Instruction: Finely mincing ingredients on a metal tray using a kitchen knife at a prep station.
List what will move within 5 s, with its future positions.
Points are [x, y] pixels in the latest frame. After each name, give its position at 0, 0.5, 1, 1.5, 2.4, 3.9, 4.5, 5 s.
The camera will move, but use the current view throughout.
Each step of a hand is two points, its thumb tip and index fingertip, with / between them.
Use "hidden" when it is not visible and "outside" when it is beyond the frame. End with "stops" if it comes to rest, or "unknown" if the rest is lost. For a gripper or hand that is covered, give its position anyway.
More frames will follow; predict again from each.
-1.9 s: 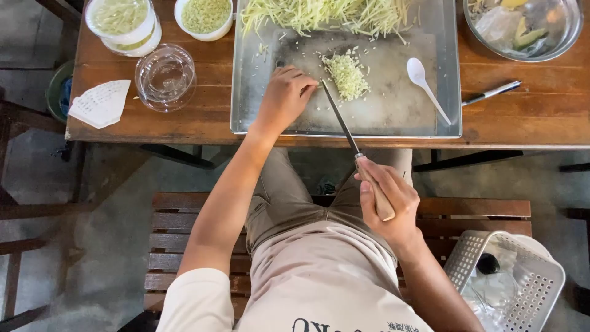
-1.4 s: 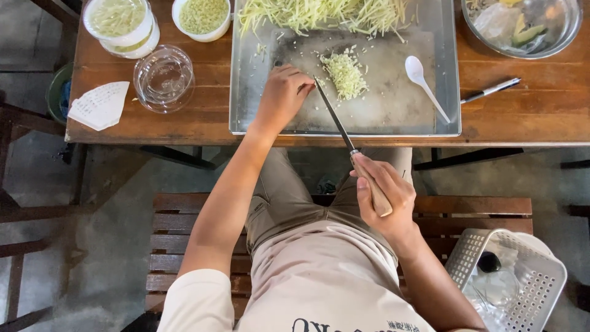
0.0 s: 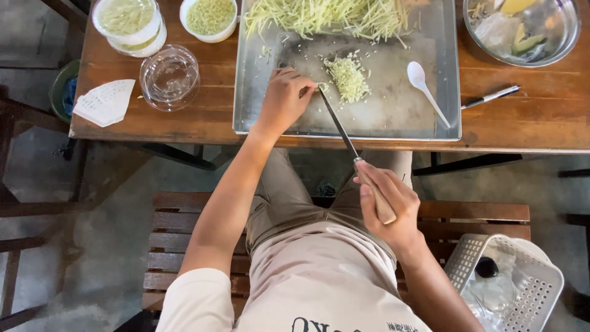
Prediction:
kitchen knife with wooden handle: [354, 155] [348, 150] [345, 145] [354, 148] [355, 151] [346, 145] [347, 149] [353, 152]
right hand: [365, 184]/[358, 167] [356, 179]/[349, 161] [353, 171]/[346, 155] [367, 177]/[359, 159] [366, 178]/[359, 159] [353, 172]/[348, 155] [357, 176]/[349, 159] [366, 179]/[357, 160]

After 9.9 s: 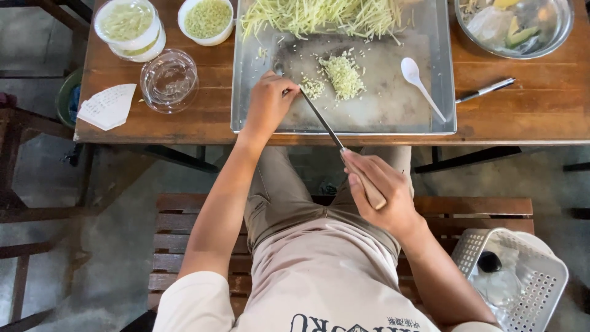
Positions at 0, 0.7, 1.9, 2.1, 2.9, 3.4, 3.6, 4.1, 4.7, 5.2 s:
right hand: [352, 174]/[341, 158] [366, 176]/[356, 158] [347, 173]/[335, 157] [358, 179]/[347, 163] [354, 179]/[343, 163] [352, 176]/[342, 160] [348, 176]/[338, 159] [354, 181]/[345, 166] [351, 176]/[340, 160] [348, 186]/[340, 170]

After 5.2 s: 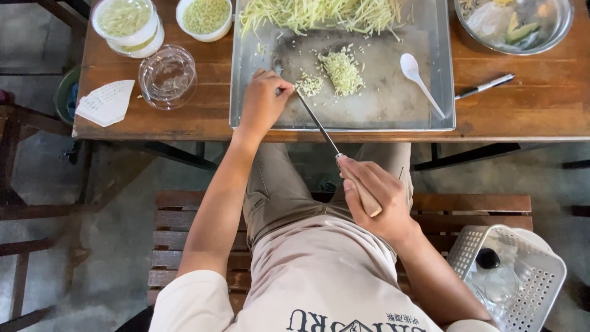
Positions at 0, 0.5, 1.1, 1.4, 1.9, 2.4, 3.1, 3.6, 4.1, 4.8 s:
kitchen knife with wooden handle: [336, 152] [335, 147] [332, 147] [324, 139] [333, 146] [326, 140] [340, 145] [332, 144] stops
left hand: [294, 90]/[293, 90] [291, 90]/[292, 89] [291, 91]/[291, 89] [290, 89]/[291, 88] [293, 91]/[291, 89] [292, 93]/[291, 90] [293, 91]/[285, 78] [293, 93]/[288, 84] [292, 92]/[289, 83] [290, 89]/[290, 89]
right hand: [347, 181]/[339, 165] [348, 173]/[338, 156] [343, 174]/[333, 157] [333, 167]/[324, 150] [346, 172]/[336, 155] [339, 165]/[326, 149] [354, 172]/[343, 155] [344, 170]/[334, 154] stops

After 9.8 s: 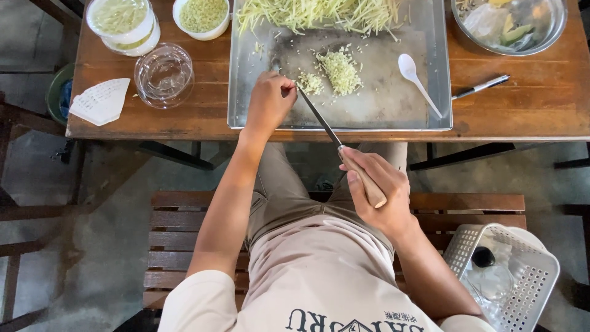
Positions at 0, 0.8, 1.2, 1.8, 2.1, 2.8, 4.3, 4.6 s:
kitchen knife with wooden handle: [339, 146] [335, 142] [340, 144] [343, 144] [339, 143] [342, 143] [362, 152] [370, 149]
left hand: [295, 91]/[293, 95] [294, 92]/[291, 95] [292, 91]/[291, 95] [292, 89]/[291, 94] [293, 89]/[291, 94] [281, 82]/[282, 83] [281, 73]/[289, 72] [331, 111]/[355, 99]
right hand: [352, 171]/[343, 153] [348, 167]/[339, 150] [352, 169]/[343, 151] [358, 165]/[347, 150] [353, 164]/[343, 148] [357, 167]/[350, 148] [375, 185]/[372, 163] [373, 181]/[369, 172]

